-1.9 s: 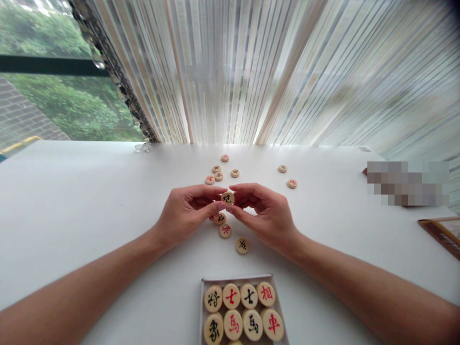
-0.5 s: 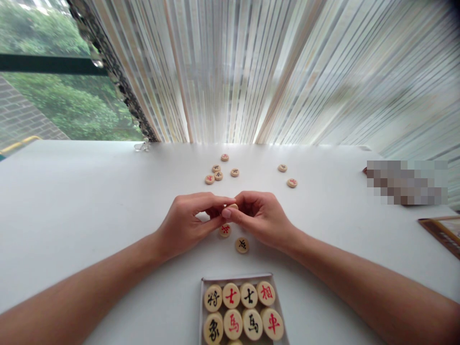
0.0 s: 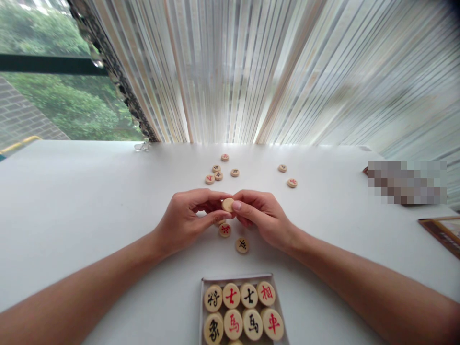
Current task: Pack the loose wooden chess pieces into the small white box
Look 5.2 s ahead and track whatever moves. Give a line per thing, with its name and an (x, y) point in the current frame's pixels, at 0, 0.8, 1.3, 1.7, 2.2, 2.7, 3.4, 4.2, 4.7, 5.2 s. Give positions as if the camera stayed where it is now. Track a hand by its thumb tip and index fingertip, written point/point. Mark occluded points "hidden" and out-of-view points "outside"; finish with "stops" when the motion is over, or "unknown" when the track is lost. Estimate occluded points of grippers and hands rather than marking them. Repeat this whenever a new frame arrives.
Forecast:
wooden chess piece with black cannon character: (228, 205) (230, 209) (231, 210) (231, 210) (230, 207) (227, 203) (228, 207) (275, 285) outside outside
left hand: (232, 216)/(235, 199) (233, 218)/(234, 205) (233, 218)/(234, 206) (233, 220)/(234, 205) (233, 220)/(235, 199) (224, 206)/(226, 203) (226, 206)/(224, 195) (219, 200)/(223, 191) (221, 203)/(224, 194) (221, 205)/(224, 195)
right hand: (230, 203)/(231, 217) (230, 205)/(238, 222) (226, 210)/(239, 223) (228, 213)/(238, 223) (228, 211)/(238, 219) (223, 213)/(222, 202) (227, 216)/(226, 205) (276, 300)/(275, 287) outside outside

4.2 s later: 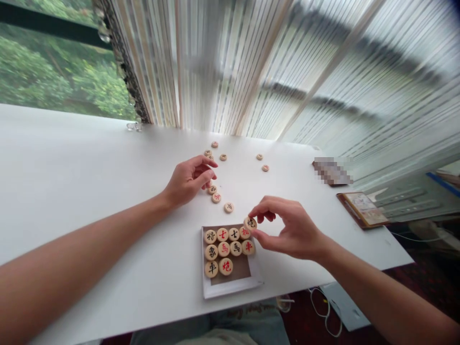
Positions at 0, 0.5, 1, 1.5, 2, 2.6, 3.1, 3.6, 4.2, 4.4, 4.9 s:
wooden chess piece with black cannon character: (251, 223) (245, 266) (239, 265) stops
left hand: (214, 173)/(216, 168) (215, 175)/(217, 170) (216, 176)/(217, 171) (216, 178)/(218, 171) (216, 178)/(219, 172) (216, 178)/(218, 171) (211, 171)/(214, 168) (204, 166)/(206, 163) (207, 168)/(208, 165) (209, 172)/(210, 167) (215, 188)/(222, 185)
right hand: (251, 229)/(251, 221) (250, 271)/(248, 262) (244, 272)/(246, 274) (240, 272)/(248, 276) (240, 272)/(245, 274) (239, 273)/(244, 274) (247, 249)/(247, 251) (232, 173)/(230, 175) (221, 178)/(219, 179) stops

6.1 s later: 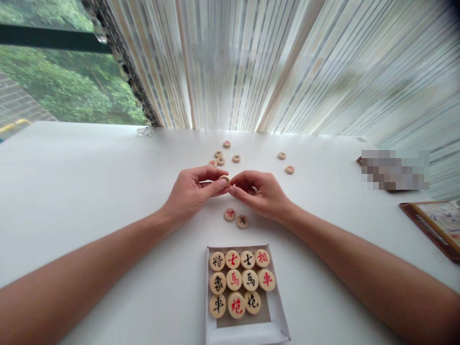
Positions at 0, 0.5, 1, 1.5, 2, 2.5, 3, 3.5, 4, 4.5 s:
wooden chess piece with black cannon character: (224, 180) (230, 181) (231, 184) (231, 184) (232, 184) (232, 184) (233, 185) (234, 185) (232, 182) (231, 180)

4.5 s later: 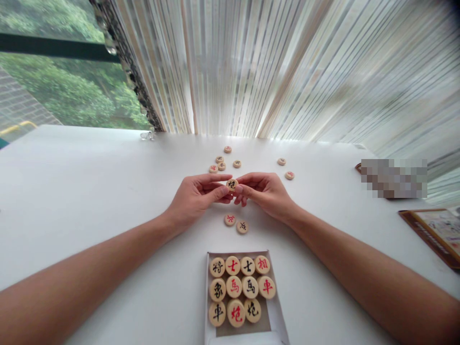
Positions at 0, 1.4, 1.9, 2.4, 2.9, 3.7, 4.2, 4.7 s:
left hand: (234, 190)/(234, 176) (237, 200)/(239, 185) (238, 196)/(238, 183) (237, 192)/(237, 183) (240, 205)/(240, 189) (240, 202)/(241, 186) (240, 206)/(243, 186) (238, 201)/(239, 187)
right hand: (233, 194)/(230, 187) (230, 199)/(234, 194) (232, 191)/(233, 194) (229, 203)/(230, 192) (228, 195)/(232, 198) (229, 204)/(231, 197) (231, 197)/(232, 203) (233, 195)/(225, 198)

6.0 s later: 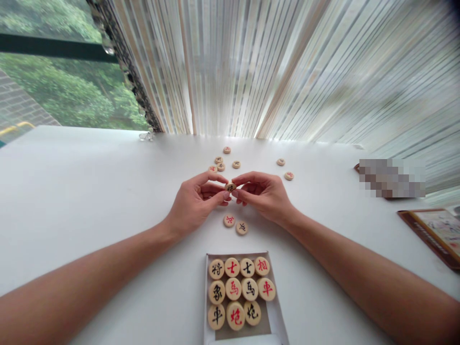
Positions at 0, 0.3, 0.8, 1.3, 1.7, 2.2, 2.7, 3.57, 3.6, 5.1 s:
wooden chess piece with black cannon character: (230, 187) (230, 186) (231, 187) (231, 191) (233, 196) (233, 193) (235, 197) (233, 197) (233, 197) (236, 199)
left hand: (235, 194)/(229, 185) (235, 193)/(230, 182) (234, 192)/(233, 183) (238, 203)/(236, 183) (238, 205)/(240, 193) (238, 203)/(239, 187) (237, 205)/(239, 192) (236, 205)/(239, 191) (236, 205)/(239, 191) (231, 204)/(235, 203)
right hand: (232, 198)/(232, 184) (231, 198)/(230, 183) (229, 199)/(227, 184) (231, 192)/(232, 199) (225, 205)/(232, 202) (233, 197)/(234, 200) (227, 210)/(235, 203) (230, 204)/(234, 203) (230, 204)/(234, 203) (232, 214)/(231, 197)

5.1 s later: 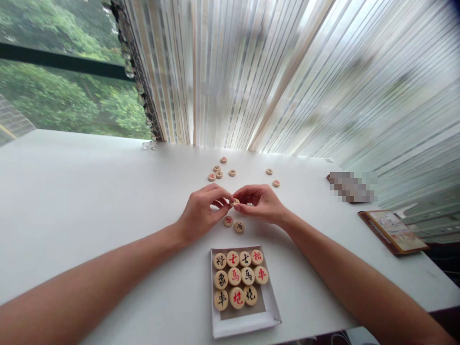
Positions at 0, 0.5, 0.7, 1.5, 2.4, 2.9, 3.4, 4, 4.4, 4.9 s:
wooden chess piece with black cannon character: (235, 202) (262, 228) (269, 280) (256, 296) stops
left hand: (231, 206)/(234, 205) (227, 201)/(232, 196) (226, 201)/(232, 196) (227, 202)/(233, 197) (227, 202)/(233, 197) (229, 201)/(233, 196) (220, 175)/(215, 176) (208, 170)/(211, 179) stops
right hand: (233, 214)/(230, 201) (259, 238)/(263, 227) (268, 293)/(270, 275) (258, 309)/(261, 297) (256, 305)/(259, 297) (266, 287)/(269, 281) (246, 177)/(244, 182) (236, 186)/(237, 192) stops

